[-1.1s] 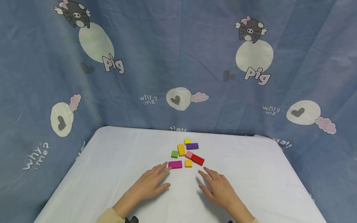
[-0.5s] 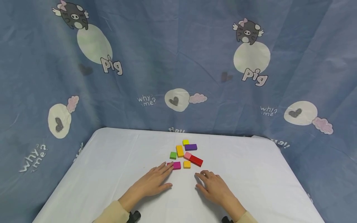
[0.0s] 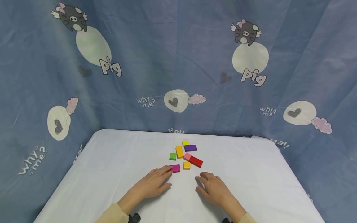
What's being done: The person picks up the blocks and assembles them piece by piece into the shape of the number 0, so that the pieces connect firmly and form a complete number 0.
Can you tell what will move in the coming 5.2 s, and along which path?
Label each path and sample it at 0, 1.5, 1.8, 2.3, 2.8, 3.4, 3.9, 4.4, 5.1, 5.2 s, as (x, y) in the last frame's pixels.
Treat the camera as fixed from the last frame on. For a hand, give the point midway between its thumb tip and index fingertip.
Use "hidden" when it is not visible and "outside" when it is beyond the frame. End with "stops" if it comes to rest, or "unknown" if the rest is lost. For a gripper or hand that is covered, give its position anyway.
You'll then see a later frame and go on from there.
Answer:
magenta rectangular block: (173, 168) (176, 185) (177, 186) (176, 188) (178, 191) (178, 192) (179, 195) stops
orange square block: (187, 165) (187, 165) (187, 165) (187, 167) (187, 170) (187, 174) (188, 177) (188, 179) stops
left hand: (167, 177) (168, 189) (170, 191) (170, 194) (171, 198) (173, 198) (173, 201) stops
right hand: (190, 182) (181, 175) (178, 173) (179, 175) (179, 175) (180, 179) (180, 180) (181, 180) (184, 182) (183, 182)

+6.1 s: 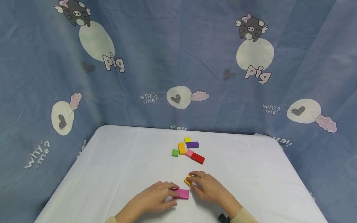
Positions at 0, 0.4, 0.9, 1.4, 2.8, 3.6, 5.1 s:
green square block: (175, 152) (175, 152) (175, 152) (175, 152) (175, 152) (175, 152) (171, 160)
left hand: (173, 199) (173, 201) (173, 202) (173, 202) (164, 175) (171, 160) (169, 165)
right hand: (183, 182) (182, 185) (183, 187) (183, 187) (182, 197) (182, 202) (182, 203)

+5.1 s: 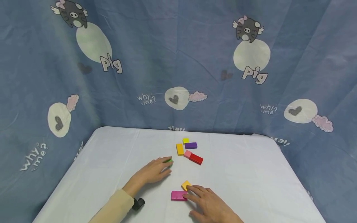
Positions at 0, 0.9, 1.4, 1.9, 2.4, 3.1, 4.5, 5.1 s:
green square block: (169, 161) (170, 170) (169, 172) (168, 177) (169, 179) (169, 182) (172, 185) (172, 185)
left hand: (167, 166) (166, 170) (165, 173) (165, 174) (165, 176) (164, 177) (169, 182) (169, 182)

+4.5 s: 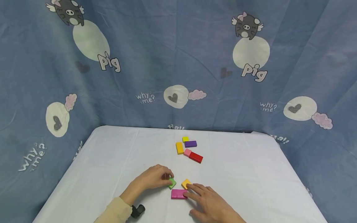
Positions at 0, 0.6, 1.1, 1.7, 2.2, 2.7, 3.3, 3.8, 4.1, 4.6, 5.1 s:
red rectangular block: (196, 157) (196, 157) (196, 157) (196, 157) (196, 157) (196, 157) (196, 157) (197, 161) (198, 162) stops
left hand: (168, 181) (168, 181) (169, 182) (169, 182) (169, 182) (168, 177) (164, 170) (165, 170) (167, 182) (167, 199) (168, 201)
right hand: (180, 203) (180, 202) (180, 203) (180, 203) (179, 201) (182, 195) (194, 169) (193, 168) (194, 169) stops

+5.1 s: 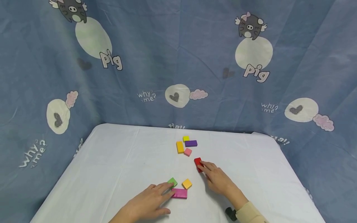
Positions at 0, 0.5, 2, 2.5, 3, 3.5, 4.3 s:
red rectangular block: (199, 165) (199, 166) (194, 169) (191, 170) stops
right hand: (196, 171) (196, 171) (192, 174) (189, 176) (187, 177) (187, 177) (185, 180)

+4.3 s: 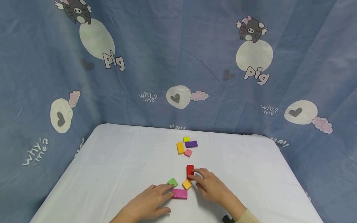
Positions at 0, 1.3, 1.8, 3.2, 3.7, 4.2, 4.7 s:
orange rectangular block: (180, 148) (180, 148) (180, 148) (181, 148) (178, 152) (176, 157) (175, 158)
left hand: (168, 202) (168, 159) (170, 157) (172, 157) (172, 159) (169, 162) (168, 164)
right hand: (186, 181) (182, 199) stops

